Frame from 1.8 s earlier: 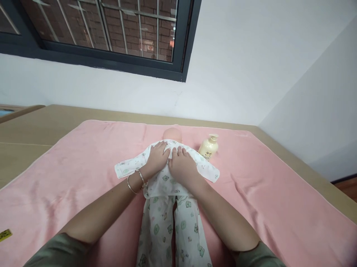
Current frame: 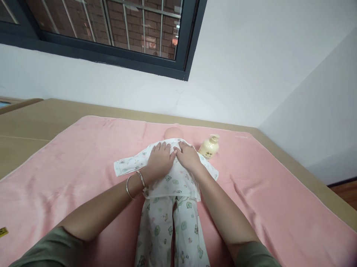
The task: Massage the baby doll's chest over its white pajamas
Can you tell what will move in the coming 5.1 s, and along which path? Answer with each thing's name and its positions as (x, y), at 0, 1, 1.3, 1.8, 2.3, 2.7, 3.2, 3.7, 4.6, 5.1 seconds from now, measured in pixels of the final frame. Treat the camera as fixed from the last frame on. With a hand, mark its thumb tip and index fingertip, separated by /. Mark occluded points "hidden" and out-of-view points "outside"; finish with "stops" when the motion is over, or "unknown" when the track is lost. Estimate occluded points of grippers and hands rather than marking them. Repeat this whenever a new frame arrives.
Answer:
left hand: (174, 151)/(172, 147) (170, 145)/(170, 149) (171, 147)/(171, 144) (174, 150)/(173, 146) (172, 153)/(174, 146) (169, 151)/(170, 146) (171, 152)/(172, 147) (172, 153)/(172, 144) (159, 138)/(165, 139) (159, 136)/(165, 136)
right hand: (176, 147)/(177, 145) (172, 153)/(174, 146) (176, 147)/(177, 143) (175, 148)/(178, 142) (175, 145)/(173, 146) (170, 151)/(170, 148) (169, 151)/(171, 145) (175, 145)/(173, 143) (167, 152)/(167, 142) (167, 151)/(168, 141)

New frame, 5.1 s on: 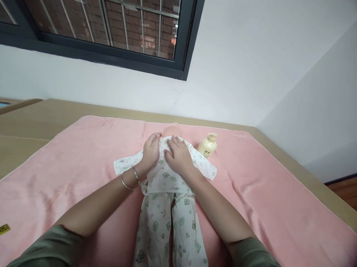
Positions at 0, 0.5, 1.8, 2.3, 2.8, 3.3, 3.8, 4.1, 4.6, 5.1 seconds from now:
left hand: (158, 135)/(164, 135) (185, 129)/(194, 129) unknown
right hand: (166, 149)/(167, 140) (196, 133)/(195, 122) (188, 196)/(206, 132) (155, 242)/(169, 178) (180, 207)/(196, 149) (170, 146)/(170, 130) (165, 161)/(165, 148) (174, 149)/(169, 144) (172, 148)/(176, 141) (170, 151)/(176, 142)

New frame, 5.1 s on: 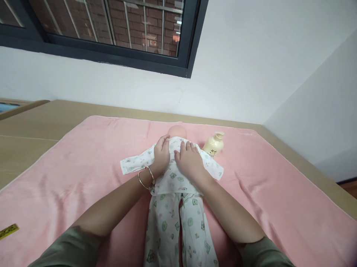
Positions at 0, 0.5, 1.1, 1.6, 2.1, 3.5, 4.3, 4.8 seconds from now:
left hand: (167, 139)/(171, 136) (167, 138)/(172, 138) (176, 146)/(173, 145) (175, 146)/(172, 148) (177, 146)/(173, 149) (177, 149)/(171, 143) (178, 152)/(176, 147) (179, 151)/(175, 145)
right hand: (175, 150)/(181, 141) (175, 151)/(179, 143) (182, 143)/(184, 144) (177, 146)/(182, 143) (178, 146)/(180, 150) (180, 143)/(182, 147) (181, 143)/(183, 145) (182, 142)/(183, 148)

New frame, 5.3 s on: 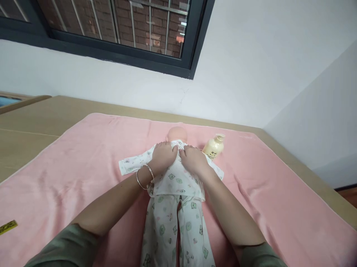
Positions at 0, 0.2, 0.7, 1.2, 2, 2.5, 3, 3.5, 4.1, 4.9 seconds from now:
left hand: (176, 145)/(171, 148) (176, 145)/(170, 148) (177, 148)/(176, 148) (179, 151)/(177, 147) (176, 146)/(173, 148) (177, 146)/(170, 147) (178, 146)/(174, 149) (180, 149)/(174, 147) (179, 152)/(173, 147) (181, 156)/(176, 147)

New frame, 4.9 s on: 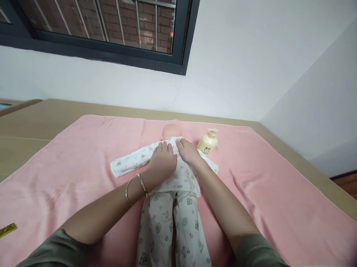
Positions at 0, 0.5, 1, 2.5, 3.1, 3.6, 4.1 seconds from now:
left hand: (174, 153)/(170, 145) (166, 141)/(166, 149) (159, 134)/(162, 139) (167, 182)/(160, 178) (162, 177)/(159, 183) (163, 211)/(164, 212) (193, 126)/(203, 132)
right hand: (177, 139)/(177, 143) (173, 152)/(176, 158) (163, 150)/(164, 139) (170, 156)/(171, 151) (182, 174)/(183, 179) unknown

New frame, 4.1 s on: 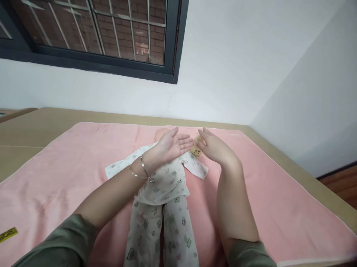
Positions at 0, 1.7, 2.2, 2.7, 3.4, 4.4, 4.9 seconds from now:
left hand: (180, 129)/(190, 136) (135, 145)/(152, 127) (170, 188)/(181, 153) (168, 185)/(181, 156) (168, 194)/(162, 149) (150, 140)/(155, 137) (149, 143)/(155, 142)
right hand: (201, 141)/(200, 130) (139, 199)/(145, 146) (175, 152)/(169, 123) (183, 151)/(180, 121) (158, 182)/(158, 140) (156, 155)/(150, 149) (155, 158)/(152, 149)

